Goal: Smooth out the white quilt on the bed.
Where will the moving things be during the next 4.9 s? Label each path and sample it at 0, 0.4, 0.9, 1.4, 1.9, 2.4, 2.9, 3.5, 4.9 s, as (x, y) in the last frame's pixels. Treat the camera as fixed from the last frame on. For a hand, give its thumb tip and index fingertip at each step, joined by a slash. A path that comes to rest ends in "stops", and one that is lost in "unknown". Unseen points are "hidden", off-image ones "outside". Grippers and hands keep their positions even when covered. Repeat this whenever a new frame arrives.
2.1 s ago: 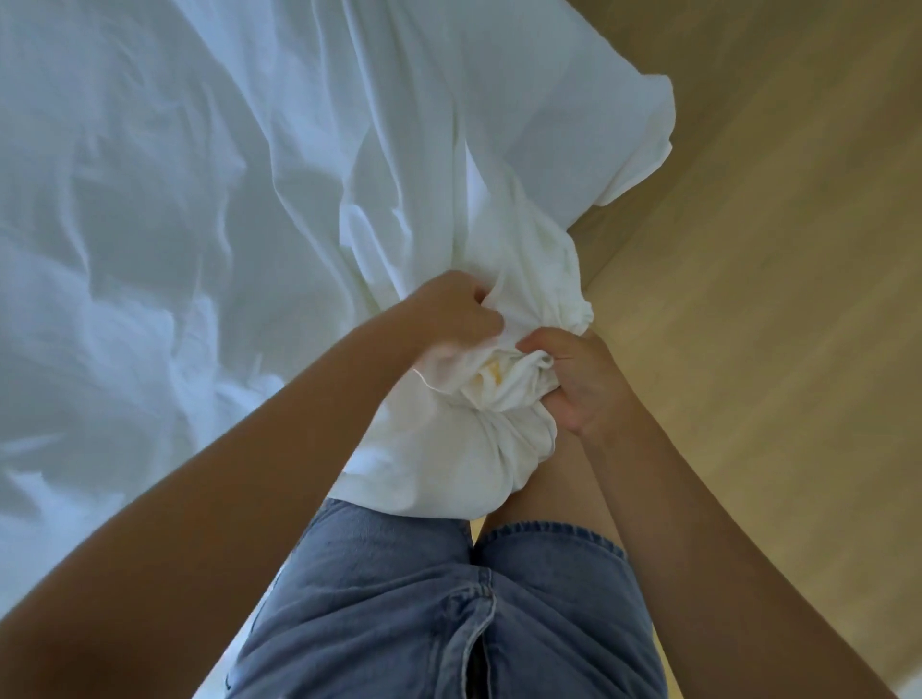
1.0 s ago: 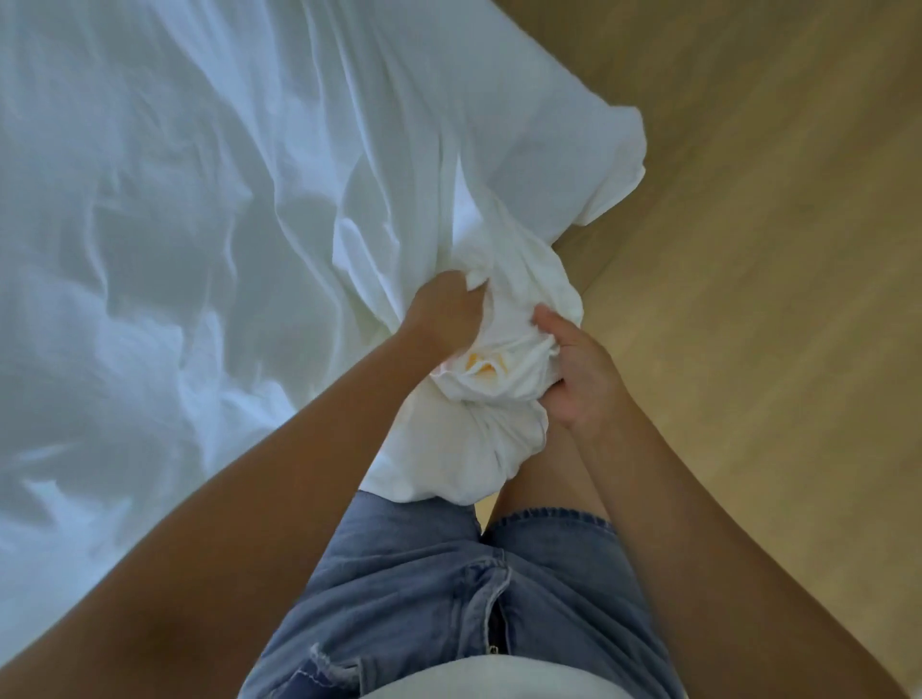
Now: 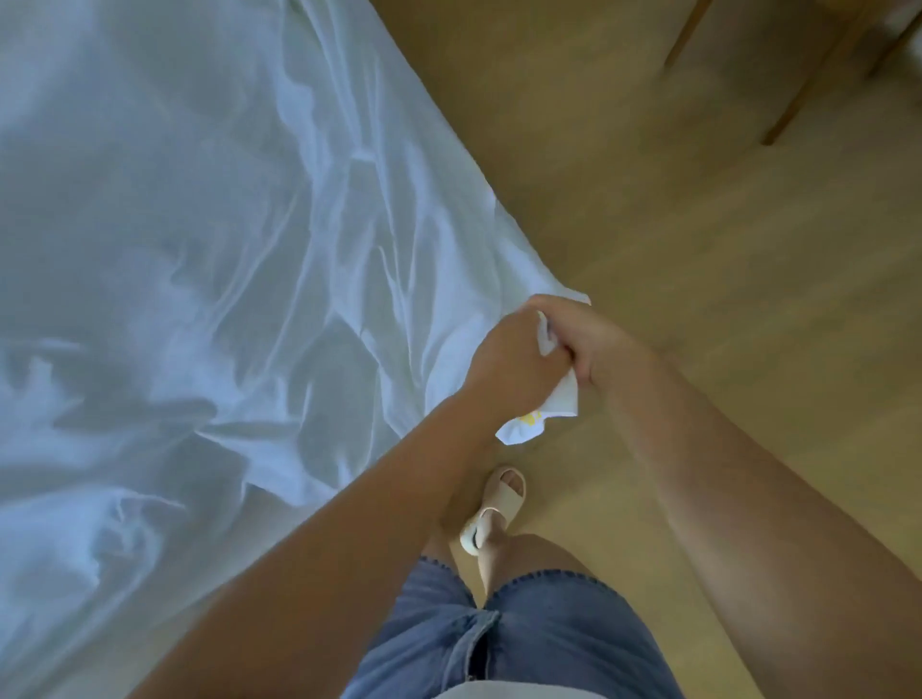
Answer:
white quilt: (230, 274) (262, 302) (499, 233) (514, 248) (394, 287) (316, 319) (302, 326) (273, 314) (203, 317)
left hand: (560, 338)/(549, 346) (480, 343)/(453, 351) (709, 265)/(691, 287) (661, 284)/(658, 304) (537, 346)/(538, 353) (380, 357)/(396, 361) (376, 325)/(391, 347) (339, 414)/(346, 432) (653, 125)/(643, 151)
right hand: (514, 318)/(516, 324) (520, 340)/(509, 340) (752, 259)/(750, 265) (746, 259)/(737, 269) (582, 328)/(575, 319) (404, 329)/(424, 341) (412, 315)/(410, 320) (379, 403)/(381, 416) (695, 113)/(715, 105)

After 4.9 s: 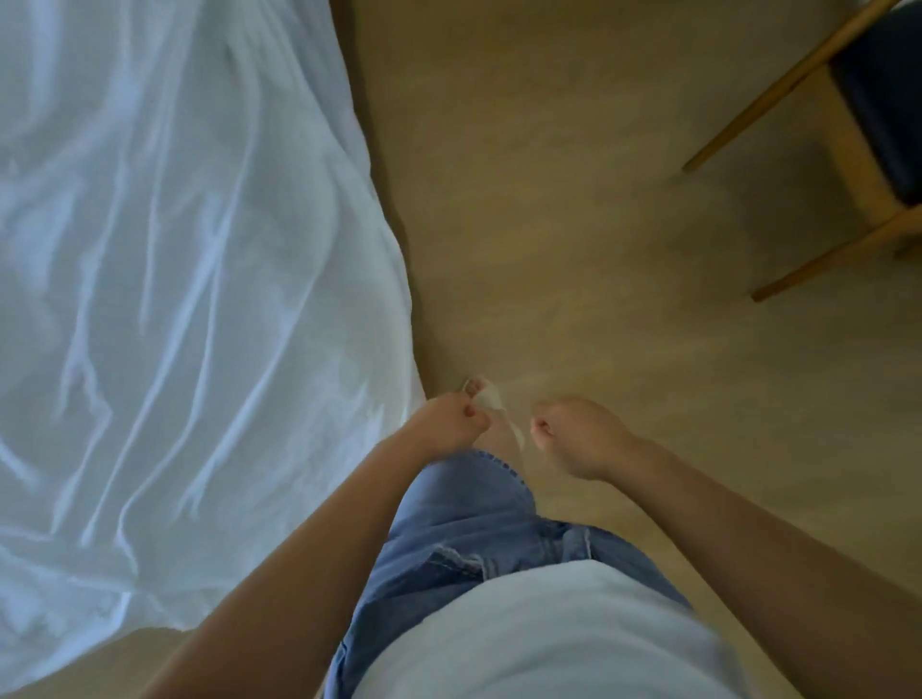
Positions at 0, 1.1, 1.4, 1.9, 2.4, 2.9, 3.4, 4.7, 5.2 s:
white quilt: (187, 303) (187, 303) (187, 303) (187, 303) (187, 303) outside outside outside outside
left hand: (487, 412)/(473, 431) outside outside outside outside outside outside outside outside
right hand: (537, 418)/(547, 437) outside outside outside outside outside outside outside outside

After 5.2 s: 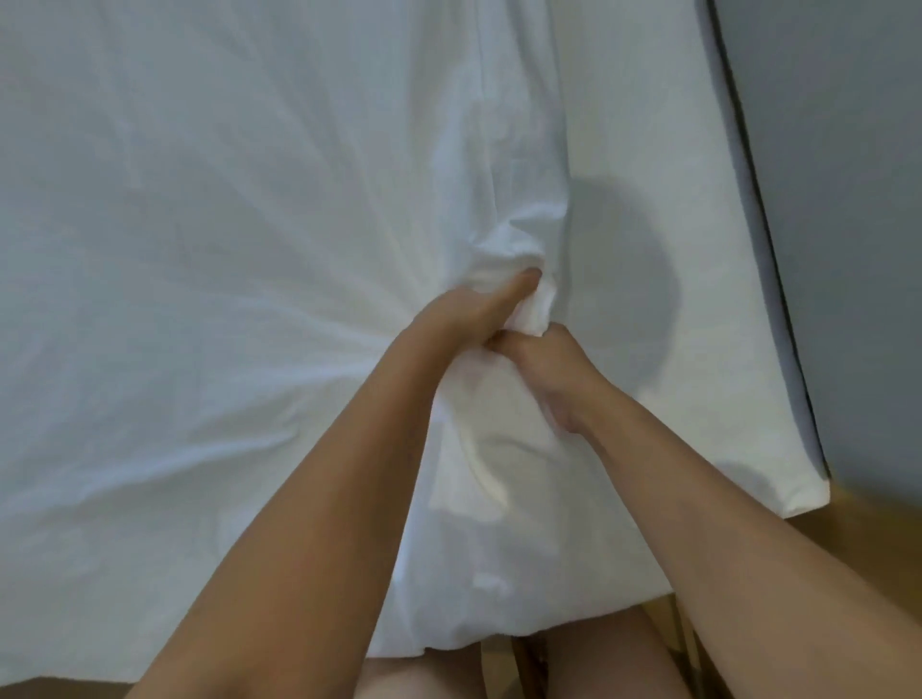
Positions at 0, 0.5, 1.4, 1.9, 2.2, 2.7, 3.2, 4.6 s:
white quilt: (288, 310) (358, 241) (417, 285) (441, 301) (425, 273) (356, 213) (335, 164) (328, 127)
left hand: (537, 274)/(502, 316) (857, 203)/(865, 217) (725, 267)/(708, 278) (739, 501)/(722, 435) (722, 483)/(714, 415) (625, 161)/(567, 153) (539, 79)/(543, 99) (577, 87)/(533, 40)
right hand: (480, 339)/(477, 340) (905, 264)/(910, 259) (748, 442)/(750, 431) (762, 456)/(787, 477) (772, 490)/(817, 464) (645, 238)/(661, 206) (585, 10)/outside outside

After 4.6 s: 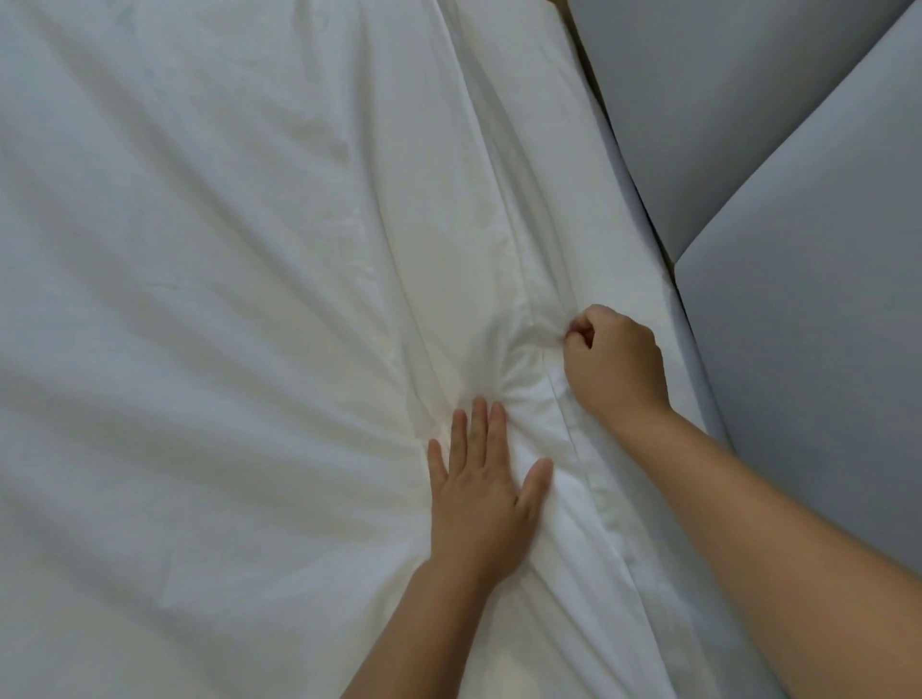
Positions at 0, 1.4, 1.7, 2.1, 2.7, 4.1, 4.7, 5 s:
white quilt: (303, 353) (372, 345) (358, 365) (338, 429) (282, 498) outside outside outside
left hand: (538, 451)/(488, 387) (596, 406)/(559, 360) (467, 465)/(464, 409) (445, 469)/(443, 468) outside/(373, 603) outside outside outside
right hand: (584, 327)/(571, 339) (587, 300)/(617, 317) (535, 370)/(542, 311) (436, 527)/(457, 453) (369, 696)/(406, 598) outside outside outside

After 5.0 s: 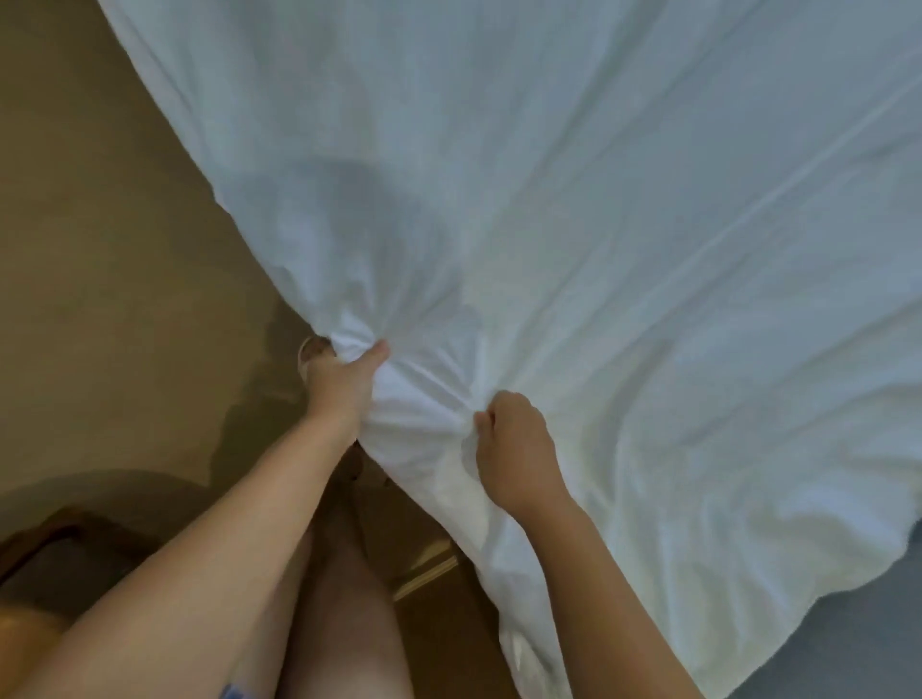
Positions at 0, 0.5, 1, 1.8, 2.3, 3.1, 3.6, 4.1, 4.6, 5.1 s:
white quilt: (591, 274) (565, 224) (508, 98) outside outside (438, 2) (435, 41) (440, 23) outside outside
left hand: (391, 339)/(368, 341) (384, 276)/(369, 270) (302, 127)/(295, 151) outside outside (291, 68)/(260, 120) (274, 99)/(269, 140) (258, 77)/(236, 118) outside outside
right hand: (485, 403)/(490, 431) (463, 384)/(477, 403) (310, 143)/(344, 137) outside outside (366, 80)/(398, 103) (325, 140)/(372, 114) (403, 116)/(410, 124) outside outside

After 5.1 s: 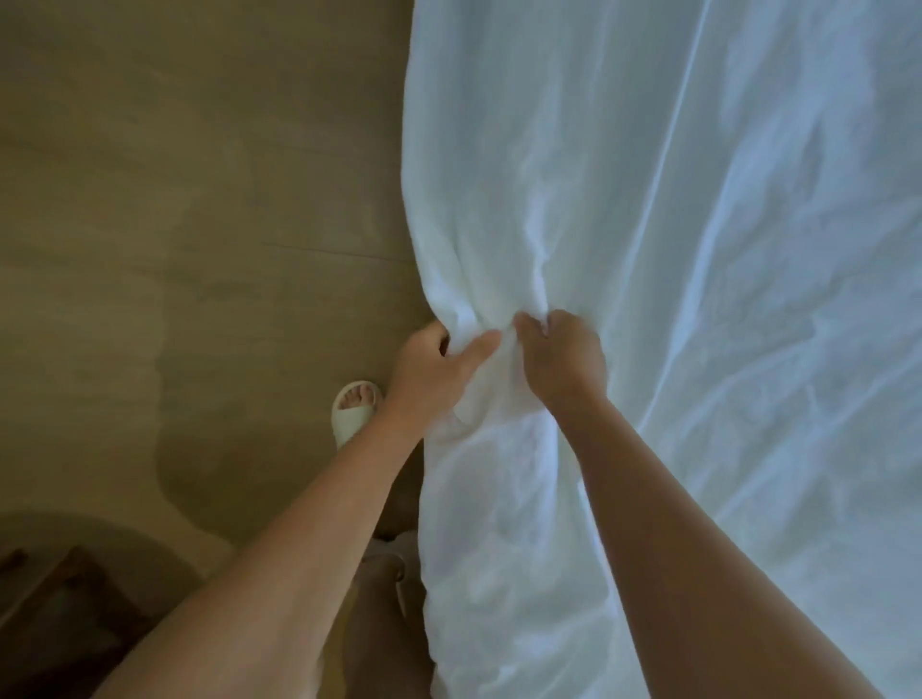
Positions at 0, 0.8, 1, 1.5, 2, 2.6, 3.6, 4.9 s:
white quilt: (670, 324) (758, 327) (761, 324) (766, 330) (726, 331) (726, 253) (716, 65) outside
left hand: (492, 329)/(488, 339) (452, 217)/(470, 237) (517, 238)/(505, 263) (548, 214)/(560, 194) (468, 229)/(461, 226) (497, 202)/(442, 193) outside outside
right hand: (525, 306)/(528, 339) (647, 293)/(678, 377) (783, 303)/(800, 387) (644, 237)/(647, 292) (624, 276)/(658, 331) (510, 291)/(539, 294) (544, 84)/(551, 64) outside

